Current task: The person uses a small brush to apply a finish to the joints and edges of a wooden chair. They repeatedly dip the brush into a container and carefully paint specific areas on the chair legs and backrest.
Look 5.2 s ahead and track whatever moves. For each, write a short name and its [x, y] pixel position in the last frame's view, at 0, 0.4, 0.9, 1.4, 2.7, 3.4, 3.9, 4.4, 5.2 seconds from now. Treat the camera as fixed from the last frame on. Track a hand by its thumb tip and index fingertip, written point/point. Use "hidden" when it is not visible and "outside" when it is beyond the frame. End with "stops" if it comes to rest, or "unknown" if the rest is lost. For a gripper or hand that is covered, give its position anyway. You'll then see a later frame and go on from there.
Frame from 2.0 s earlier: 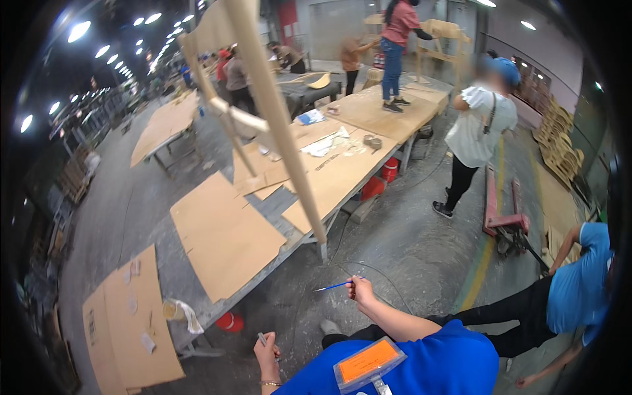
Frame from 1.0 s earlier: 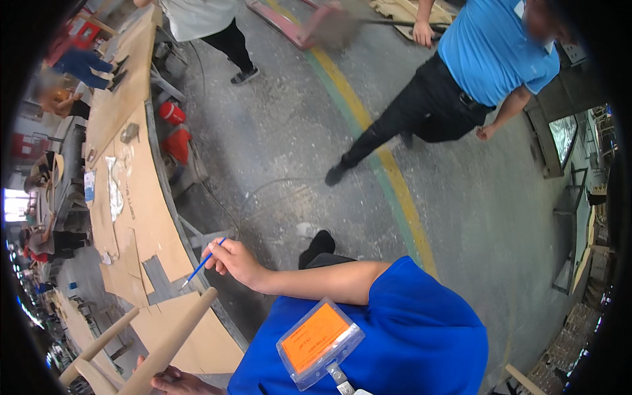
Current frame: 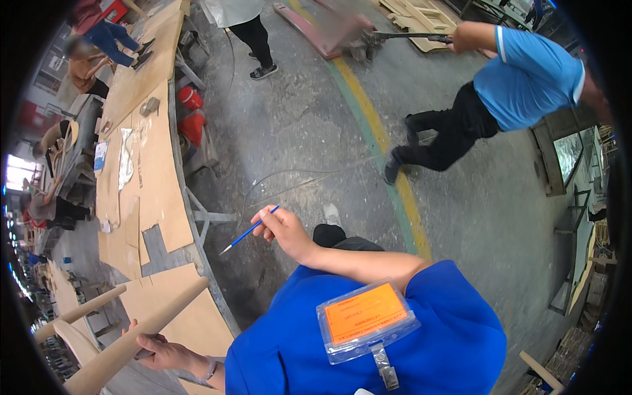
small blue paintbrush: [249, 231] [351, 88] [356, 68] [356, 74] [268, 58] [294, 61] [270, 65] [266, 75] [181, 110]
wooden chair back frame: [109, 351] [95, 332] [95, 335] [98, 335] [109, 336] [107, 322] [103, 331] [110, 344] hidden
folded piece of sandpaper: [144, 354] [128, 331] [122, 328] [121, 332] [119, 325] [110, 320] [110, 323] [119, 336] hidden
left hand: [132, 338]/[123, 328] [114, 314]/[109, 309] [108, 311]/[107, 306] [106, 314]/[109, 308] [103, 309]/[107, 315] [95, 303]/[103, 306] [95, 304]/[103, 313] [103, 317]/[110, 327] [113, 311]/[115, 317]
right hand: [261, 211]/[253, 222] [375, 77]/[359, 83] [382, 55]/[365, 62] [379, 60]/[366, 67] [284, 38]/[277, 49] [312, 45]/[302, 53] [284, 48]/[277, 57] [280, 57]/[273, 67] [184, 86]/[186, 97]

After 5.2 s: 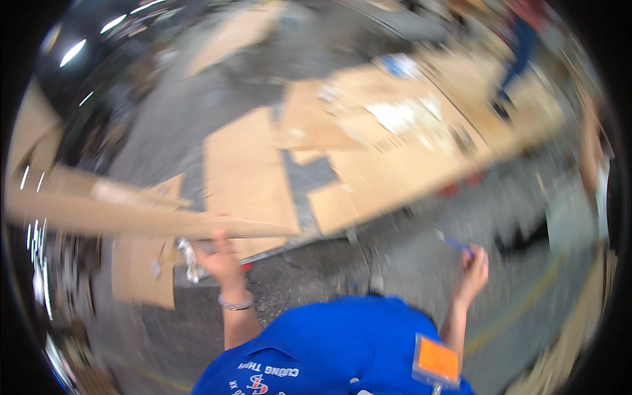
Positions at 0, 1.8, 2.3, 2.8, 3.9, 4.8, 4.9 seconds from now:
wooden chair back frame: [84, 197] [39, 225] [47, 226] [48, 232] [46, 237] [48, 244] [48, 244]
left hand: [217, 226]/[211, 217] [166, 332]/[153, 324] [165, 333]/[155, 326] [164, 338]/[155, 331] stops

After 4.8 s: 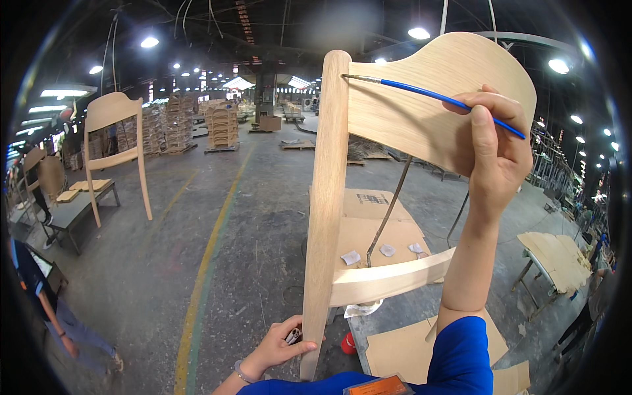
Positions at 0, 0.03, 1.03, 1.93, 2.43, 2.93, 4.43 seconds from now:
small blue paintbrush: [437, 96] [437, 96] [418, 85] [395, 82] [378, 83] [380, 87] [385, 87]
wooden chair back frame: [421, 148] [420, 148] [405, 136] [394, 133] [394, 133] [398, 135] [400, 135]
folded piece of sandpaper: [293, 336] [293, 335] [292, 318] [280, 284] [283, 275] [290, 274] [289, 285]
left hand: [317, 345]/[317, 324] [317, 345]/[317, 323] [316, 325]/[313, 307] [297, 290]/[302, 277] [300, 281]/[304, 271] [307, 281]/[312, 271] [307, 293]/[312, 284]
right hand: [476, 109]/[467, 100] [474, 108]/[465, 98] [449, 93]/[443, 84] [430, 85]/[422, 77] [402, 85]/[398, 77] [404, 89]/[400, 83] [411, 90]/[406, 85]

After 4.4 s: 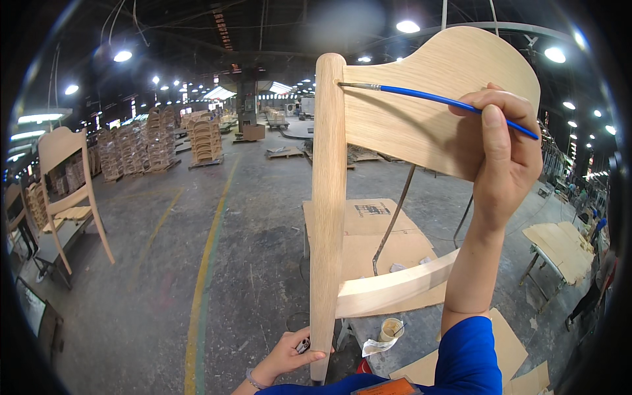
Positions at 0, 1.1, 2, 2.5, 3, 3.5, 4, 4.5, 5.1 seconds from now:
small blue paintbrush: [444, 100] [449, 97] [436, 95] [429, 97] [425, 104] [369, 89] [373, 90] [376, 97] [373, 97]
wooden chair back frame: [423, 153] [419, 154] [409, 150] [407, 151] [401, 158] [382, 130] [390, 133] [397, 139] [393, 136]
folded piece of sandpaper: [303, 346] [301, 356] [299, 350] [299, 348] [298, 339] [281, 289] [278, 290] [294, 298] [300, 298]
left hand: [326, 355]/[329, 340] [326, 364]/[328, 347] [324, 357]/[325, 341] [322, 355]/[324, 338] [321, 344]/[323, 330] [298, 294]/[304, 282] [295, 297]/[301, 287] [312, 303]/[317, 294] [318, 302]/[322, 292]
right hand: [487, 110]/[475, 100] [495, 109]/[483, 96] [477, 104]/[466, 93] [470, 106]/[459, 95] [468, 113]/[460, 102] [407, 91]/[395, 85] [401, 91]/[395, 86] [402, 98]/[396, 94] [396, 97]/[390, 93]

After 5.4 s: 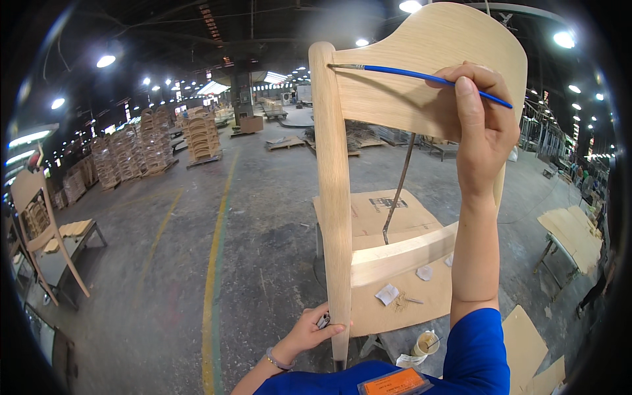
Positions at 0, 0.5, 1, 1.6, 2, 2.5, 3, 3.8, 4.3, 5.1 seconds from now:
small blue paintbrush: [426, 76] [419, 75] [480, 82] [568, 231] [570, 280] [603, 246] [588, 197] [538, 165] [516, 171] [510, 163]
wooden chair back frame: [419, 122] [413, 121] [396, 119] [385, 111] [424, 121] [441, 128] [415, 129] [383, 138] [379, 136] [377, 132]
folded piece of sandpaper: [323, 321] [320, 318] [294, 305] [327, 229] [412, 227] [440, 243] [446, 258] [421, 260] [420, 261] [422, 256]
left hand: [344, 325]/[346, 312] [342, 323]/[343, 310] [314, 309]/[316, 295] [328, 213]/[334, 198] [409, 223]/[422, 214] [444, 235]/[456, 222] [446, 254]/[460, 235] [418, 255]/[426, 237] [417, 256]/[426, 237] [418, 251]/[429, 231]
right hand: [460, 79]/[449, 73] [455, 77]/[442, 72] [531, 119]/[517, 98] [583, 273]/[578, 255] [577, 321]/[575, 295] unknown

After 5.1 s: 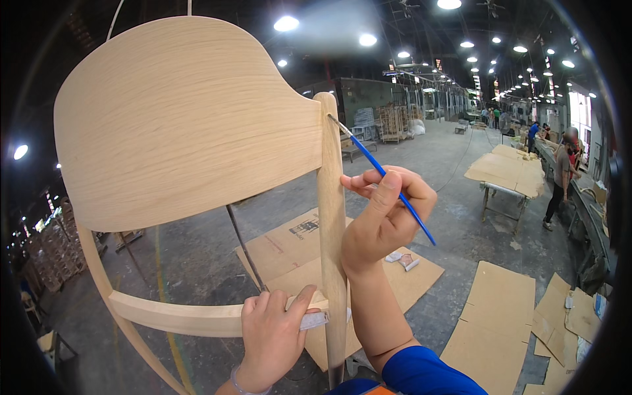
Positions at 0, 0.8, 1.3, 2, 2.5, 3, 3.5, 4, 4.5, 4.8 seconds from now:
small blue paintbrush: [383, 174] [378, 172] [366, 175] [350, 178] [336, 182] [330, 185] [324, 187] [310, 191] [297, 192] [292, 192]
wooden chair back frame: [205, 199] [204, 200] [199, 203] [191, 207] [186, 209] [181, 210] [177, 211] [169, 212] [164, 214] [161, 215]
folded piece of sandpaper: [313, 320] [314, 319] [308, 318] [297, 316] [289, 315] [285, 318] [281, 321] [274, 322] [267, 322] [263, 322]
right hand: [395, 178]/[393, 174] [383, 175]/[384, 172] [374, 177]/[373, 173] [355, 181]/[357, 175] [342, 184]/[343, 178] [334, 189]/[338, 182] [327, 189]/[332, 184] [312, 192]/[317, 185] [299, 192]/[306, 185] [292, 194]/[299, 187]

